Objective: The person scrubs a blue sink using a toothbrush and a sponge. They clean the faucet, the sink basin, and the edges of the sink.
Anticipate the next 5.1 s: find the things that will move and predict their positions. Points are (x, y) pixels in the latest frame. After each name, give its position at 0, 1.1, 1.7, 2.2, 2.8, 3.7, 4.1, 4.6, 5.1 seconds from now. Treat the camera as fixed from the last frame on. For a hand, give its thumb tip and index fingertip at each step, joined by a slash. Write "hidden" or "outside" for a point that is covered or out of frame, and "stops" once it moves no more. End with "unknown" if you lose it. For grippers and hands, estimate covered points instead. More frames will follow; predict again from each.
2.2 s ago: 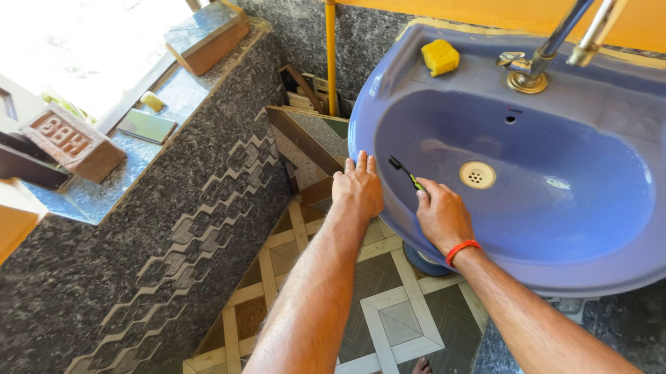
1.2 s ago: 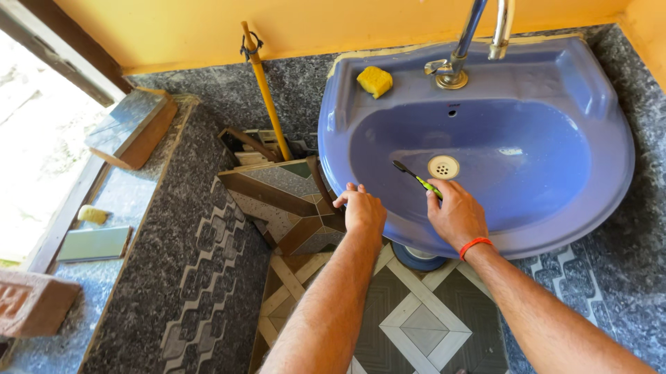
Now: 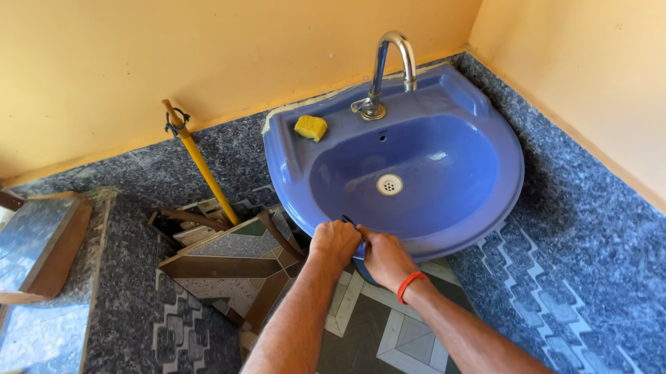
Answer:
black and green toothbrush: (357, 229) (379, 242) (403, 248) (361, 274) (415, 253) (487, 233) (512, 203) (520, 196) (506, 222)
left hand: (347, 241)/(347, 244) (341, 247)/(337, 235) (345, 241)/(344, 240) (338, 246)/(339, 242) (344, 250)/(334, 231) (452, 262)/(439, 212) (462, 241)/(460, 227) (459, 241)/(455, 229) (445, 275)/(429, 223)
right hand: (369, 242)/(357, 225) (389, 262)/(383, 238) (406, 266)/(402, 246) (360, 281)/(358, 258) (417, 266)/(417, 247) (496, 247)/(486, 231) (525, 218)/(512, 199) (529, 210)/(519, 193) (518, 240)/(508, 220)

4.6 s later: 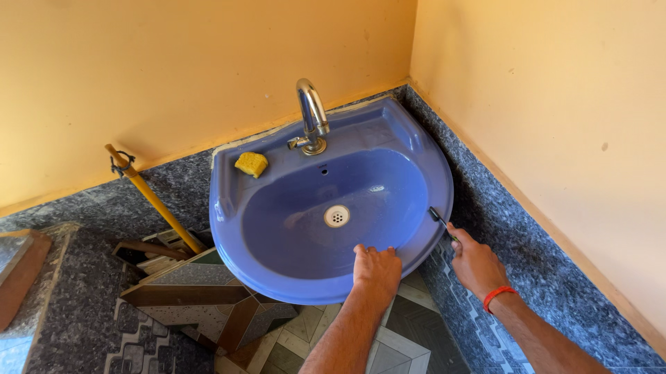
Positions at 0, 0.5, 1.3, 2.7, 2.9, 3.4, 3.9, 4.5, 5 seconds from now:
black and green toothbrush: (448, 231) (433, 258) (327, 291) (423, 280) (435, 266) (450, 225) (454, 187) (438, 151) (430, 141)
left hand: (387, 277)/(386, 264) (368, 313)/(358, 258) (304, 312)/(311, 261) (378, 312)/(395, 250) (400, 298)/(411, 239) (439, 250)/(428, 205) (430, 195)/(430, 172) (440, 195)/(426, 141) (435, 191)/(416, 141)
right hand: (455, 245)/(449, 227) (442, 277)/(435, 255) (332, 314)/(331, 285) (420, 296)/(429, 295) (433, 281)/(442, 279) (448, 237)/(454, 237) (457, 197)/(460, 196) (440, 157)/(442, 155) (434, 148)/(436, 146)

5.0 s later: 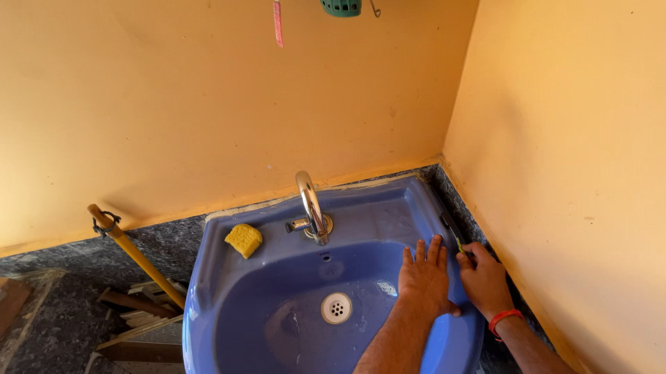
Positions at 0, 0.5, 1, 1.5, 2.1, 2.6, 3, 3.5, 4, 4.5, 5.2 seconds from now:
black and green toothbrush: (458, 242) (443, 247) (458, 240) (443, 217) (442, 209) (441, 212) (445, 215) (444, 209) (454, 218) (451, 224) (455, 234)
left hand: (456, 316)/(440, 243) (447, 318)/(435, 249) (450, 318)/(448, 244) (452, 289)/(446, 255) (449, 295)/(453, 249) (448, 288)/(450, 245) (451, 311)/(453, 248) (450, 318)/(453, 245) (447, 280)/(454, 249) (446, 319)/(453, 247) (446, 316)/(453, 245)
right hand: (462, 254)/(464, 250) (449, 261)/(452, 255) (458, 248)/(460, 247) (447, 227)/(447, 220) (443, 214)/(445, 215) (440, 216)/(441, 213) (446, 219)/(446, 213) (447, 220)/(449, 213) (455, 229)/(457, 228) (452, 233)/(456, 229) (456, 243)/(458, 237)

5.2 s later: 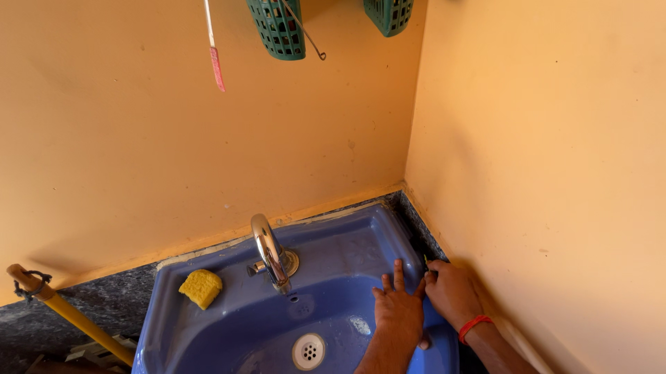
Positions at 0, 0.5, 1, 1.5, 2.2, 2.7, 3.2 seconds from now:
black and green toothbrush: (426, 261) (424, 264) (430, 274) (427, 278) (426, 293) (388, 292) (393, 277)
left hand: (423, 352)/(424, 273) (423, 349)/(423, 276) (422, 353)/(424, 283) (417, 333)/(421, 291) (415, 340)/(418, 300) (387, 340)/(370, 290) (349, 334)/(340, 289)
right hand: (428, 271)/(429, 263) (428, 279)/(429, 270) (433, 289)/(435, 282) (429, 296)/(429, 284) (429, 313)/(430, 298) (395, 307)/(395, 293) (391, 292)/(394, 284)

